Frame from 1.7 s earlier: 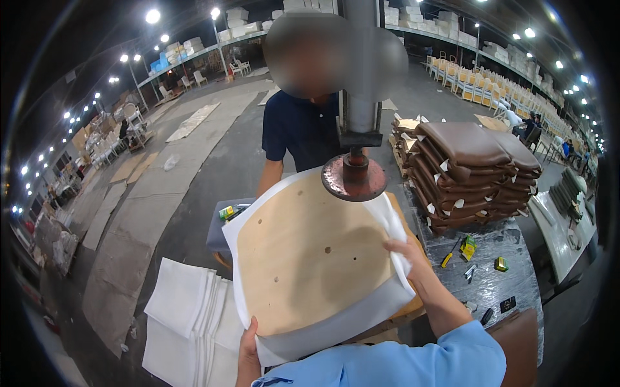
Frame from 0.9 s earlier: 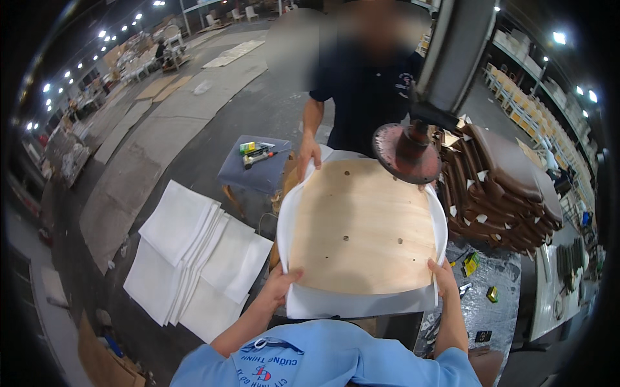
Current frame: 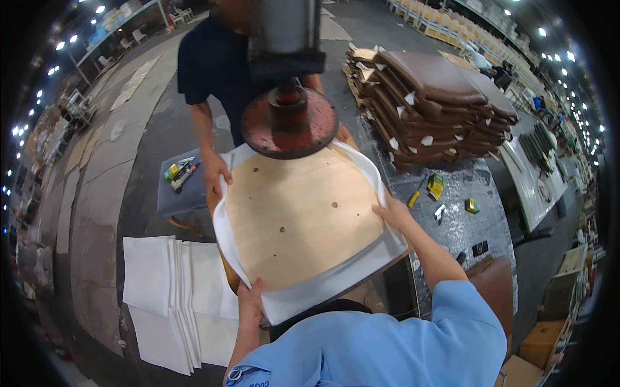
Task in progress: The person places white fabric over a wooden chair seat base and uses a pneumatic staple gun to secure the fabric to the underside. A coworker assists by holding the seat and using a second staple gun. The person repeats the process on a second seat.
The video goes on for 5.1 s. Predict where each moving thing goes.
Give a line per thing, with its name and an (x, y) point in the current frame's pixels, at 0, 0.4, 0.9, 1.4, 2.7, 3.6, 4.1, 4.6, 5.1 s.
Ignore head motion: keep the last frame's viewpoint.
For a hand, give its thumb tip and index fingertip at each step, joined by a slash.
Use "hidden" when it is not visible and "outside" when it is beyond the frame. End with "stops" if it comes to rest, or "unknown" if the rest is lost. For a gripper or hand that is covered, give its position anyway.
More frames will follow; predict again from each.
brown leather seat cover with tan backing: (228, 266) (228, 266) (228, 266) hidden (226, 262) hidden hidden (386, 191) (385, 188)
left hand: (261, 276)/(256, 271) (256, 272)/(253, 266) (257, 274)/(238, 264) (219, 299)/(230, 297) (228, 293)/(230, 285) (230, 255)/(226, 253) stops
right hand: (372, 207)/(380, 199) (370, 212)/(382, 206) (371, 219)/(389, 193) (372, 220)/(389, 200) (394, 198)/(392, 204) (383, 202)/(381, 199) (382, 206)/(378, 199) (378, 208)/(375, 200) (382, 205)/(381, 202)

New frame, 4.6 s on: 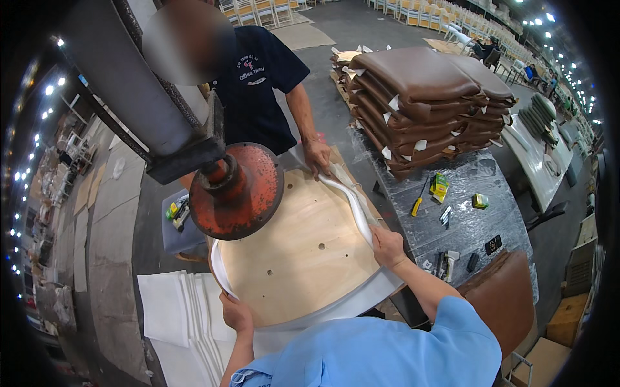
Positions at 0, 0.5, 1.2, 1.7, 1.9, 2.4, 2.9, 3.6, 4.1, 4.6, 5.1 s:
brown leather seat cover with tan backing: (373, 221) (373, 217) (372, 210) (367, 215) (364, 212) (359, 214) (352, 210) (356, 205) (292, 326) (304, 321) (335, 306)
left hand: (229, 295)/(224, 291) (230, 294)/(225, 290) (231, 295)/(224, 291) (234, 297)/(226, 290) (231, 295)/(224, 287) (234, 298)/(228, 291) (225, 299)/(221, 292) (279, 291)/(270, 271) (251, 309)/(247, 310) (233, 323)/(235, 322) (267, 330)/(278, 331)
right hand: (372, 233)/(368, 225) (375, 229)/(375, 225) (374, 226)/(380, 232) (368, 227)/(374, 234) (367, 228)/(377, 236) (370, 231)/(379, 237) (371, 232)/(380, 233) (331, 252)/(325, 234) (254, 286)/(258, 290) (267, 286)/(265, 288) (325, 308)/(320, 312)

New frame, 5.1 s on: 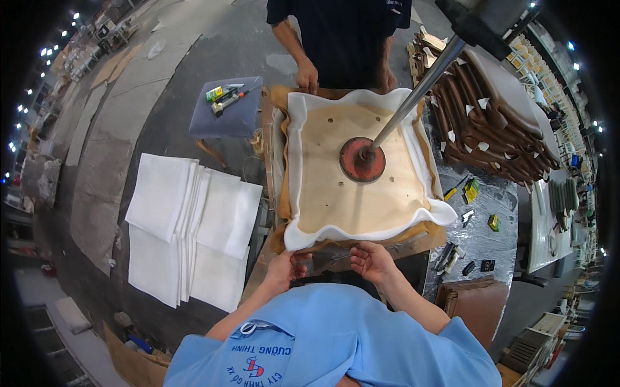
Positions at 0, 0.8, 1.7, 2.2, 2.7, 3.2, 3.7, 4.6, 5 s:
wooden seat base with white padding: (360, 166) (360, 167) (363, 169) (388, 170) (387, 171) (376, 171) (364, 169) stops
brown leather seat cover with tan backing: (373, 242) (376, 244) (379, 236) (417, 229) (407, 235) (411, 228) (418, 222) (407, 219) (405, 223)
gray pneumatic staple gun: (450, 257) (450, 257) (450, 257) (450, 257) (445, 264) (452, 264) (438, 263) (431, 228) (428, 220)
left hand: (295, 244)/(304, 249) (303, 231)/(313, 249) (341, 234)/(352, 248) (387, 245)/(379, 233) (389, 256)/(389, 237) (400, 238)/(399, 229) (407, 230)/(401, 223) (407, 216)/(400, 214) (408, 212)/(401, 209)
right hand: (363, 241)/(356, 244) (354, 236)/(348, 252) (403, 220)/(402, 237) (444, 229)/(436, 239) (444, 262)/(449, 264) (451, 259)/(459, 258) (430, 267)/(435, 254) (422, 233)/(424, 231) (418, 227)/(421, 224)

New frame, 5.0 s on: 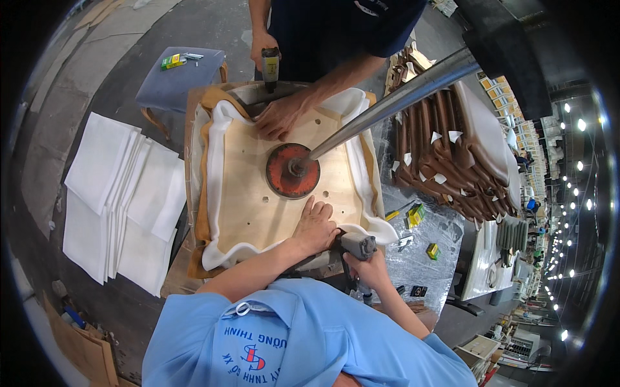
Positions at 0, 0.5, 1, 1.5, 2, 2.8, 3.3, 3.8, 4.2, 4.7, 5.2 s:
brown leather seat cover with tan backing: (331, 246) (331, 246) (329, 246) (321, 245) (311, 249) (314, 250) (328, 244) (335, 240) (337, 235) (325, 240) (329, 242)
gray pneumatic staple gun: (357, 249) (355, 248) (354, 240) (360, 247) (355, 252) (343, 274) (310, 267) (302, 261) (353, 274) (363, 239) (358, 233)
left hand: (337, 236)/(330, 231) (331, 238)/(325, 234) (332, 236)/(327, 232) (322, 218)/(319, 221) (279, 265)/(276, 254) (284, 254)/(279, 251) (289, 248)/(284, 248) (287, 243)/(283, 244) (332, 234)/(324, 227) (332, 231)/(327, 226) (332, 230)/(329, 226)
right hand: (344, 257)/(348, 252) (343, 252)/(347, 249) (343, 246)/(347, 245) (345, 254)/(349, 250) (339, 258)/(346, 246) (325, 275)/(330, 269) (296, 274)/(303, 270) (290, 269)/(302, 257) (335, 274)/(342, 265) (347, 243)/(351, 240) (343, 239)/(348, 231)

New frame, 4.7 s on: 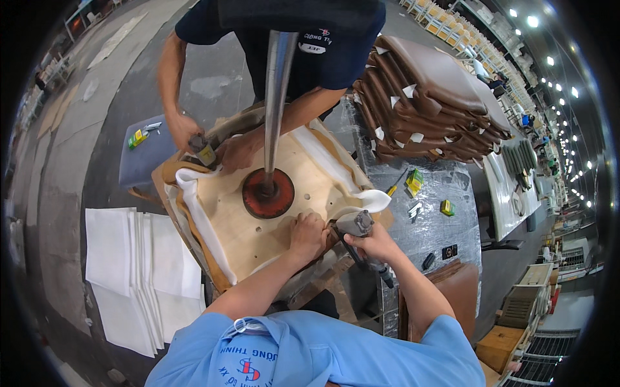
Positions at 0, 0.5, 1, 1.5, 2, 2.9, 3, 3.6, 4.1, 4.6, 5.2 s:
gray pneumatic staple gun: (355, 228) (348, 225) (349, 231) (347, 230) (342, 235) (342, 239) (341, 238) (344, 244) (338, 244) (344, 252) (337, 249)
left hand: (328, 232)/(322, 229) (327, 231)/(323, 228) (325, 236)/(320, 234) (324, 240)/(317, 239) (323, 241)/(318, 239) (321, 244)/(318, 243) (321, 244)/(316, 242) (317, 245)/(314, 244) (309, 242)/(306, 243) (314, 250)/(311, 248) (308, 253)/(304, 252)
right hand: (343, 237)/(347, 233) (337, 236)/(341, 226) (339, 244)/(342, 237) (336, 242)/(340, 231) (333, 248)/(336, 233) (332, 253)/(336, 241) (332, 252)/(335, 238) (334, 257)/(338, 248) (329, 257)/(333, 243) (333, 264)/(337, 254) (326, 263)/(330, 251)

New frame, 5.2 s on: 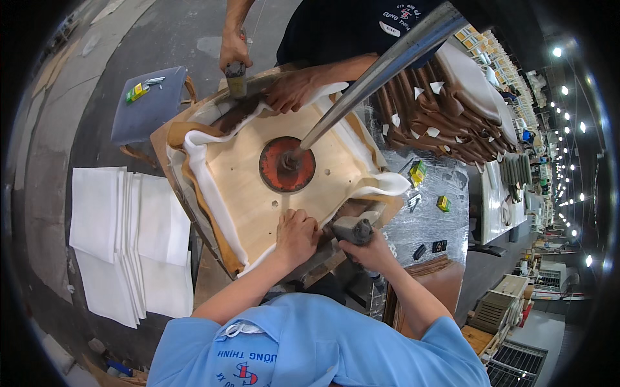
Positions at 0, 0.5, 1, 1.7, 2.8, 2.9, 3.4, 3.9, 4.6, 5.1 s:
wooden seat base with white padding: (288, 174) (288, 175) (288, 173) (287, 176) (287, 174) (288, 174) (288, 176) (288, 175) (290, 178) (298, 200)
brown leather seat cover with tan backing: (342, 213) (341, 215) (343, 214) (342, 214) (341, 218) (342, 218) (340, 218) (341, 218) (338, 227) (347, 239)
gray pneumatic staple gun: (353, 232) (350, 239) (351, 240) (344, 239) (347, 248) (347, 250) (340, 251) (337, 251) (328, 258) (322, 251)
left hand: (319, 232)/(316, 231) (322, 231)/(318, 232) (315, 231)/(314, 230) (314, 230)/(314, 229) (308, 238)/(309, 235) (310, 238)/(310, 235) (312, 237)/(311, 235) (304, 231)/(306, 229) (256, 246)/(257, 252) (259, 298)/(261, 305)
right hand: (340, 245)/(344, 233) (339, 251)/(342, 238) (338, 250)/(341, 241) (331, 249)/(336, 238) (331, 257)/(336, 246) (331, 258)/(336, 250) (326, 261)/(333, 244) (323, 262)/(330, 247) (313, 264)/(328, 241) (308, 261)/(322, 233)

